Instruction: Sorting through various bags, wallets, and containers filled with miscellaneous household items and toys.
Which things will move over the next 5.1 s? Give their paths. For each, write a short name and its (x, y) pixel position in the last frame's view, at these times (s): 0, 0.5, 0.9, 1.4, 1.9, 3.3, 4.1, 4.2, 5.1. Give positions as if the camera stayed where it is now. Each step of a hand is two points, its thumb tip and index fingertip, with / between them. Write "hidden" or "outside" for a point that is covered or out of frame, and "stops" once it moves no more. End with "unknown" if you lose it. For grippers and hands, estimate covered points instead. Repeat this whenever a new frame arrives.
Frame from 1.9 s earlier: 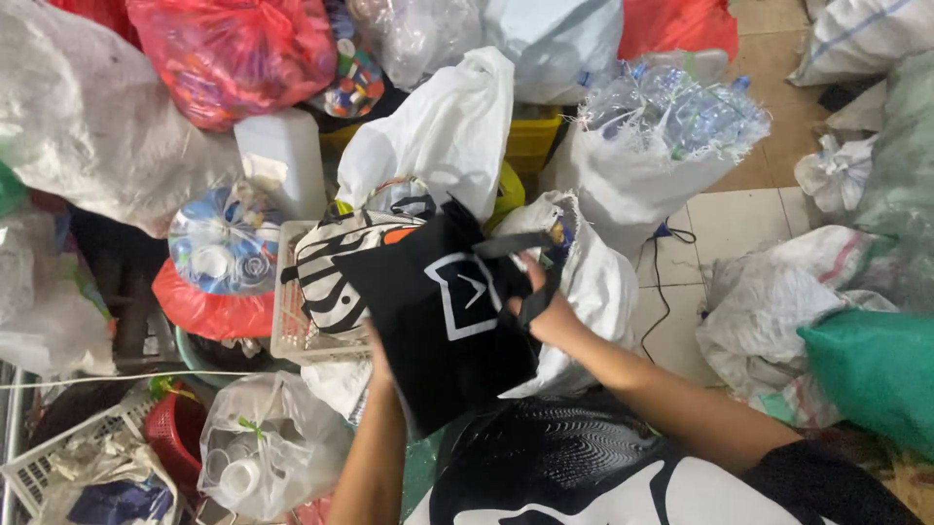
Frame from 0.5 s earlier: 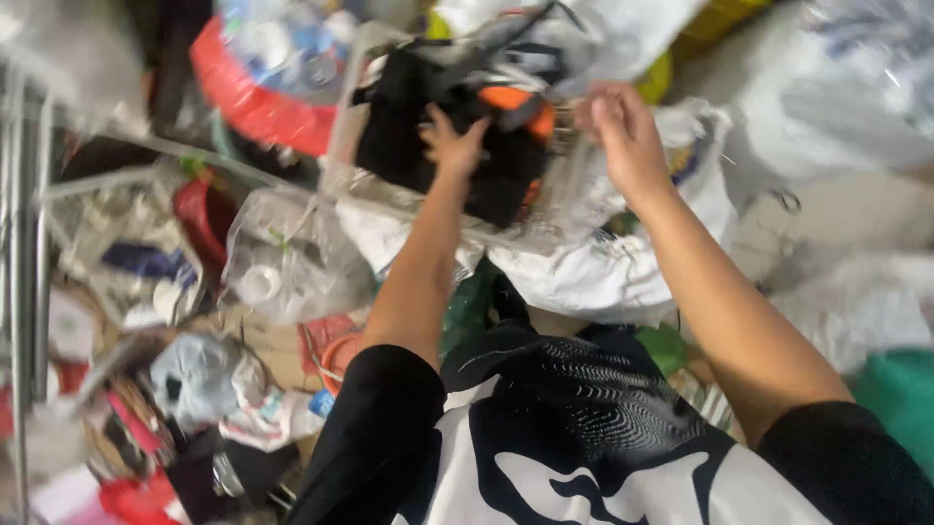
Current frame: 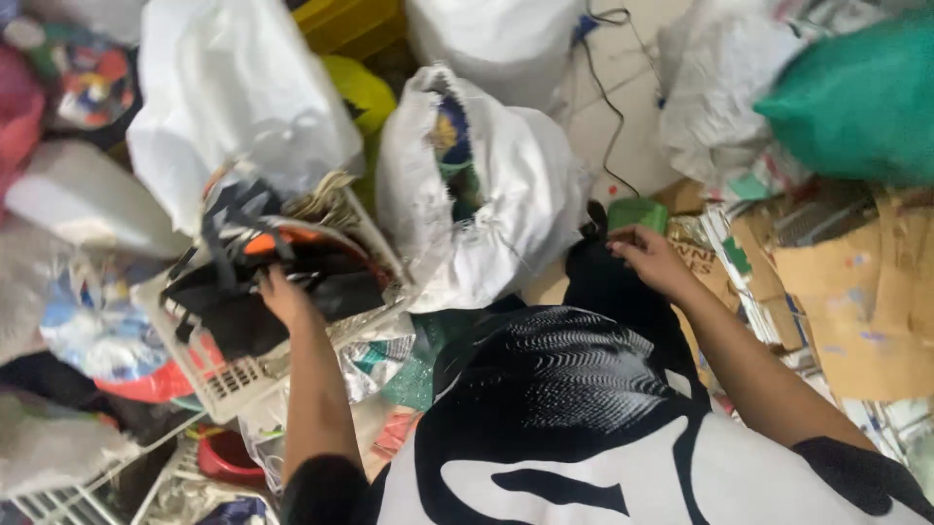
black tote bag with white logo: (270, 296) (303, 300) stops
white sack of plastic bottles: (493, 36) (493, 36) (493, 36) outside outside outside outside outside outside
left hand: (278, 268)/(271, 260) (490, 193)/(455, 171) (568, 73)/(548, 25) (539, 21)/outside (536, 37)/outside outside outside outside outside
right hand: (614, 249)/(609, 239) (704, 125)/(692, 114) (728, 87)/(715, 68) (742, 94)/(728, 85) outside outside outside outside outside

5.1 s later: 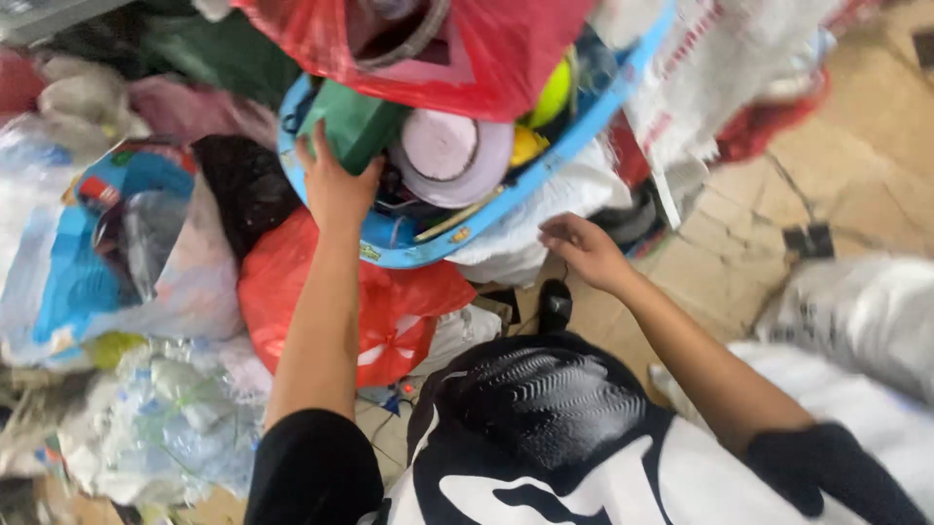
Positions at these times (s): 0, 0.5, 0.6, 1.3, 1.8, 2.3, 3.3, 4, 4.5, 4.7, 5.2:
red plastic bag holding a pink basket: (423, 44) (423, 44) (423, 44) (371, 12) outside outside (106, 163) (61, 434) outside (13, 301) (178, 183)
green plastic tray: (355, 120) (350, 117) (350, 119) (376, 80) stops
left hand: (381, 164)/(311, 121) (368, 163)/(317, 122) (378, 171)/(327, 130) (381, 269)/(364, 237) (416, 243)/(410, 211) (448, 132)/(426, 103) (313, 306)/(310, 278) (277, 399)/(250, 389) (194, 401)/(139, 416) (206, 279)/(103, 297) (314, 212)/(249, 172)
right hand: (553, 245)/(545, 232) (567, 195)/(557, 183) (562, 184)/(553, 171) unknown

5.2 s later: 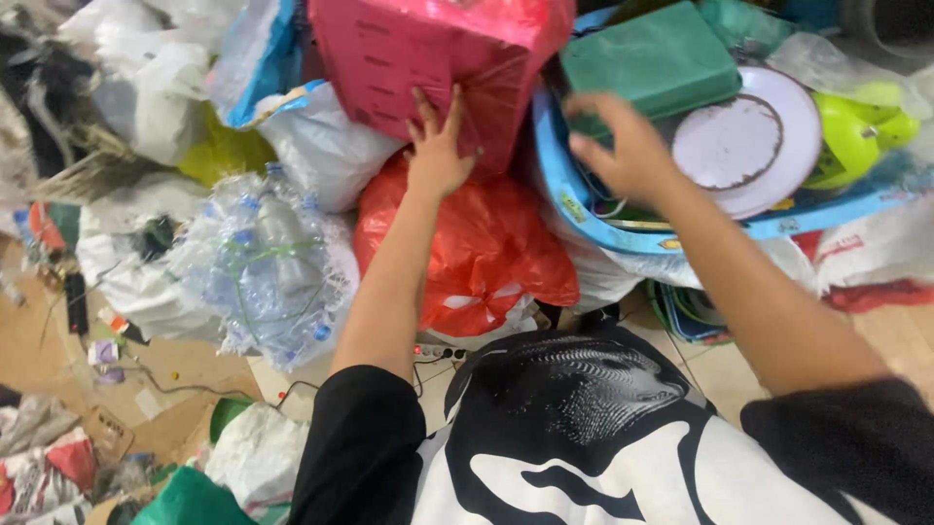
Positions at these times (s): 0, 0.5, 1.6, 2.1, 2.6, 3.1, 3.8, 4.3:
red plastic bag holding a pink basket: (435, 66) (424, 67) (402, 44) stops
green plastic tray: (649, 66) (649, 66) hidden (910, 96) (909, 101) (893, 115) (903, 101) (835, 84)
clear jar with black lid: hidden hidden (611, 133) (590, 129) (584, 119) (606, 148) (586, 128) (618, 92)
left hand: (482, 156)/(457, 86) (479, 150)/(460, 106) (575, 232)/(576, 210) (610, 153)/(571, 94) (544, 91)/(540, 123) (623, 135)/(613, 126) (606, 150)/(554, 108) (649, 136)/(619, 67)
right hand: (576, 146)/(570, 111) (686, 277)/(683, 263) unknown

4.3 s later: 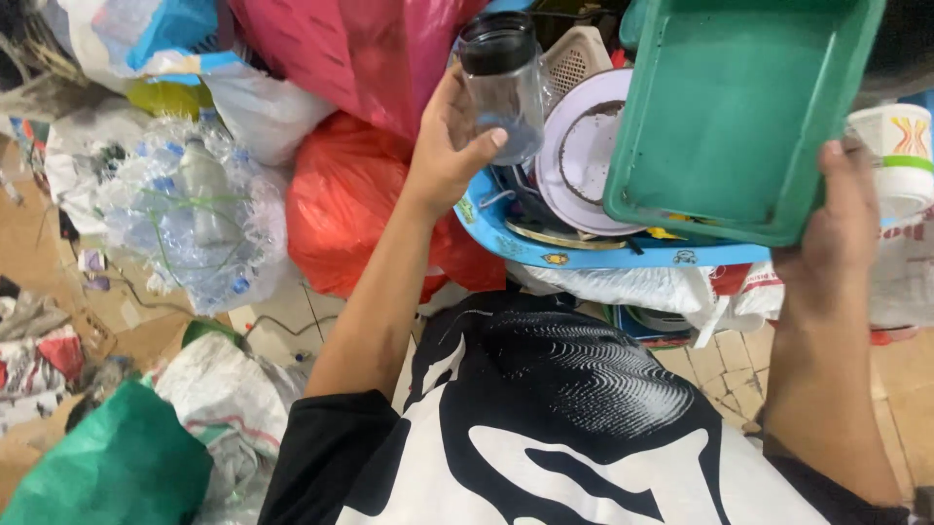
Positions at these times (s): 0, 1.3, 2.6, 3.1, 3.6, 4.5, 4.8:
green plastic tray: (741, 109) (549, 44) stops
clear jar with black lid: (502, 88) (498, 178) (493, 165) (501, 170) (498, 178) (501, 186) (505, 169)
left hand: (508, 144)/(488, 63) (488, 239)/(493, 159) (482, 188)/(484, 117) (492, 193)/(490, 122) (489, 197)/(485, 124) (500, 212)/(490, 132) (509, 200)/(480, 129)
right hand: (831, 151)/(816, 125) (462, 213)/(496, 143) unknown

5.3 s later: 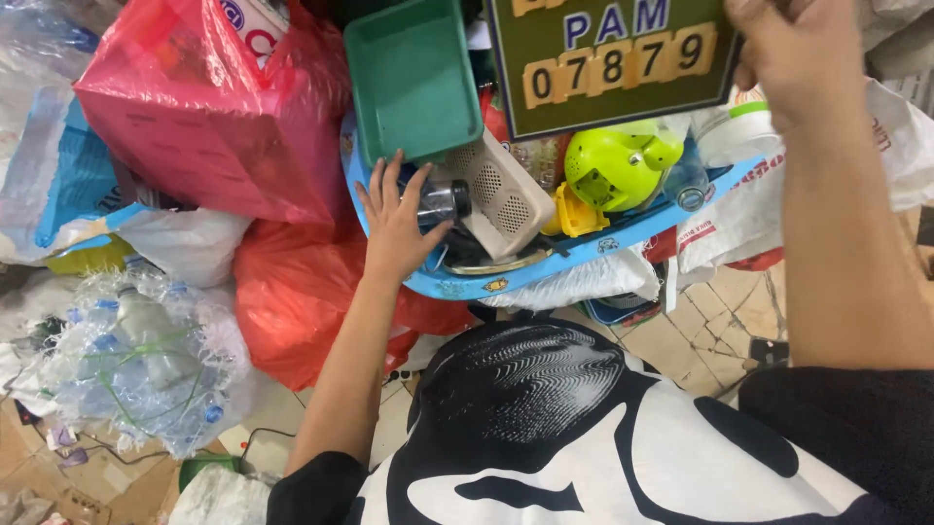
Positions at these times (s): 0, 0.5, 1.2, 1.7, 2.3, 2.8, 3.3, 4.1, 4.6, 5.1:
clear jar with black lid: (438, 203) hidden hidden hidden hidden hidden hidden hidden (418, 206) (418, 206)
green sign with number tiles: (613, 51) (526, 115) (493, 147) (479, 183) (303, 306) (261, 345) (319, 336) (504, 232) (587, 200) (571, 201)
left hand: (450, 232)/(429, 169) (425, 187)/(400, 142) (420, 140)/(420, 131) (424, 164)/(424, 141) (322, 291)/(265, 233) (291, 323)/(247, 275) (314, 329)/(279, 267) (428, 225)/(436, 224) (485, 225)/(477, 204) (479, 264)/(477, 248)
right hand: outside/(740, 0) (625, 114)/(616, 113) (592, 157)/(588, 157) (591, 185)/(587, 184) (463, 286)/(466, 275) (418, 328)/(426, 320) (470, 319)/(468, 305) (599, 233)/(597, 225) (649, 224)/(645, 226) (633, 223)/(626, 223)

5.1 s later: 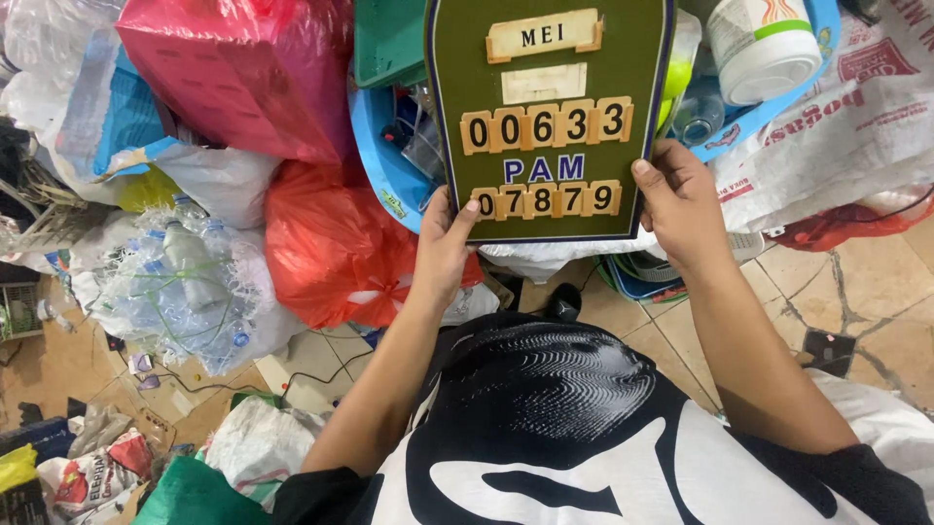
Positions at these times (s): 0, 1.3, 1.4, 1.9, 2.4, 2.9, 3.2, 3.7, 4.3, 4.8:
clear jar with black lid: (423, 146) (423, 146) (423, 146) (423, 146) (423, 146) (398, 113) (393, 129) stops
green sign with number tiles: (547, 117) (123, 152) (115, 139) (84, 87) (51, 31) hidden hidden hidden hidden hidden
beige perforated basket: hidden (466, 143) (466, 143) (466, 143) (466, 143) (466, 143) (507, 110) (668, 93) (746, 140) (735, 156)
black hair styling iron with cord: hidden (380, 154) (380, 154) (380, 154) (380, 154) (380, 154) (380, 154) (380, 154) (419, 102) (374, 88)
left hand: (474, 201)/(476, 187) (173, 168)/(161, 145) (128, 91)/(124, 74) (360, 236)/(365, 207) (423, 189)/(400, 141) (411, 139)/(375, 93) (415, 176)/(410, 168) (445, 207)/(455, 184) (400, 130)/(388, 100) (297, 38)/(292, 51)
right hand: (639, 162)/(634, 164) (409, 300)/(410, 280) (414, 312)/(415, 291) (427, 310)/(429, 290) (473, 278)/(472, 260) (513, 214)/(530, 184) (566, 112)/(587, 80) (751, 77)/(736, 101) (830, 174)/(821, 185) (778, 178)/(776, 119)

